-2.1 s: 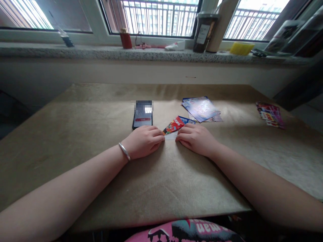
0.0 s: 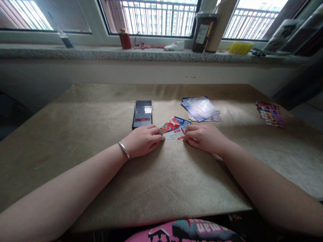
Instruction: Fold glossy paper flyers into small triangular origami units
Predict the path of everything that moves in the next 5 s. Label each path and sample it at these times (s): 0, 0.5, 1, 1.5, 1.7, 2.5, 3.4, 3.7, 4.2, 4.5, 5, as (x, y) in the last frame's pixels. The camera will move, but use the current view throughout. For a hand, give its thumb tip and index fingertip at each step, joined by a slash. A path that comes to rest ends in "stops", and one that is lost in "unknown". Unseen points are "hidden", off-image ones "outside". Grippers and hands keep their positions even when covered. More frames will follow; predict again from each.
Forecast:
left hand: (160, 140)/(165, 140) (159, 140)/(165, 140) (162, 144)/(167, 143) (164, 146)/(168, 145) (164, 147)/(171, 140) (167, 149)/(173, 139) (168, 151)/(176, 138) (168, 148)/(175, 137) (167, 148)/(174, 137) (166, 147)/(171, 140) (162, 147)/(171, 138)
right hand: (188, 139)/(185, 141) (191, 138)/(188, 142) (193, 135)/(190, 137) (182, 133)/(183, 131) (182, 132)/(183, 131) (180, 130)/(182, 132) (180, 132)/(179, 133) (175, 147)/(168, 148) (175, 149)/(167, 151) (179, 140)/(176, 140) (182, 133)/(182, 131)

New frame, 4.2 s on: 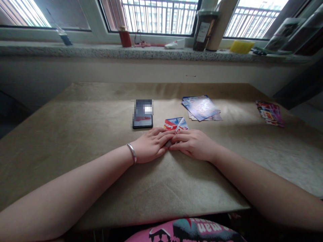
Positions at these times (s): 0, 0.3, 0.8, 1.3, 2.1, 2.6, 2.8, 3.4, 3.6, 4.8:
left hand: (169, 148)/(175, 136) (167, 147)/(173, 139) (163, 146)/(173, 138) (162, 145)/(171, 139) (166, 145)/(175, 139) (167, 147)/(175, 137) (168, 147)/(177, 137) stops
right hand: (177, 148)/(169, 150) (181, 140)/(177, 140) (183, 132)/(184, 130) (183, 132)/(183, 130) (182, 132)/(187, 135) (181, 131)/(186, 134) (180, 130)/(184, 132) (176, 144)/(173, 146) (175, 148)/(169, 148) (180, 144)/(175, 144)

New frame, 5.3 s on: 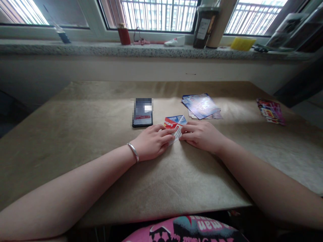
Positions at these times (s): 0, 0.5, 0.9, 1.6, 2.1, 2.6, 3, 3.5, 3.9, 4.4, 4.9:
left hand: (169, 144)/(174, 139) (168, 144)/(174, 139) (168, 144)/(174, 139) (167, 147)/(173, 137) (164, 137)/(168, 136) (165, 140)/(169, 138) (162, 140)/(166, 139) (159, 139)/(160, 140) (160, 140)/(160, 139) (162, 140)/(168, 131) (163, 137)/(168, 136)
right hand: (184, 138)/(181, 140) (189, 134)/(186, 136) (193, 131)/(190, 134) (198, 127)/(194, 131) (183, 138)/(177, 138) (185, 136)/(178, 138) (192, 135)/(186, 139) (196, 135)/(192, 140) (199, 133)/(195, 138) (181, 137)/(176, 134) (176, 138)/(169, 133)

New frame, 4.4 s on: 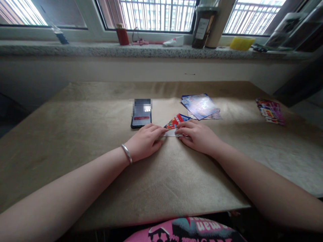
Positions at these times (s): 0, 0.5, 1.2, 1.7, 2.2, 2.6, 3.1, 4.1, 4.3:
left hand: (162, 141)/(167, 132) (163, 138)/(167, 137) (164, 137)/(171, 137) (164, 139)/(166, 139) (158, 140)/(162, 140) (154, 140)/(158, 141) (159, 141)/(160, 142) (162, 142)/(168, 141) (163, 143)/(170, 141)
right hand: (181, 138)/(176, 135) (176, 139)/(169, 134) stops

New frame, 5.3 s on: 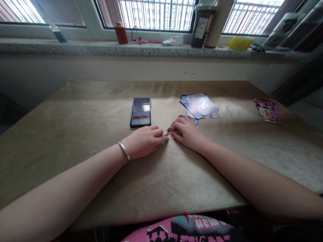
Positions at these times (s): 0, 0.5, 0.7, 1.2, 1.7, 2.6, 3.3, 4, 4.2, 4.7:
left hand: (161, 142)/(169, 139) (160, 142)/(168, 142) (158, 142)/(166, 142) (155, 143)/(162, 145) (155, 141)/(163, 143) (156, 142)/(161, 144) (154, 142)/(156, 146) (158, 141)/(162, 143) (158, 141)/(160, 144) (159, 140)/(163, 142)
right hand: (171, 132)/(172, 132) (175, 138)/(171, 141) (177, 138)/(173, 141) (180, 139)/(176, 141) (176, 140)/(169, 140) (179, 140)/(172, 141) (186, 138)/(180, 142) (185, 138)/(180, 140) (183, 139)/(179, 141) (182, 139)/(174, 140)

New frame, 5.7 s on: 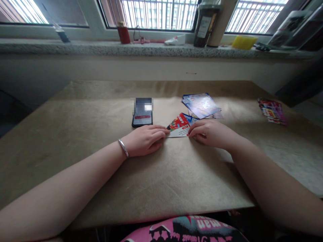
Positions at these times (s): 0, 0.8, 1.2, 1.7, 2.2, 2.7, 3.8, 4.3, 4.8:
folded red, blue and white glossy flyer: (180, 126) (171, 129) (172, 129) (173, 130) (175, 133) (174, 134) (174, 136) (175, 139) (178, 133)
left hand: (161, 143)/(167, 141) (164, 143)/(171, 138) (164, 148)/(173, 132) (160, 144)/(172, 134) (156, 147)/(172, 134) (158, 145)/(173, 134) (168, 141)/(170, 134) (168, 140)/(172, 127) (166, 134)/(165, 133)
right hand: (197, 134)/(190, 139) (183, 127)/(179, 125) (186, 128)/(180, 125) (189, 128)/(185, 132) (186, 142)/(180, 128) (188, 141)/(180, 140) (186, 141)/(180, 135) (185, 143)/(176, 133) (188, 140)/(182, 130)

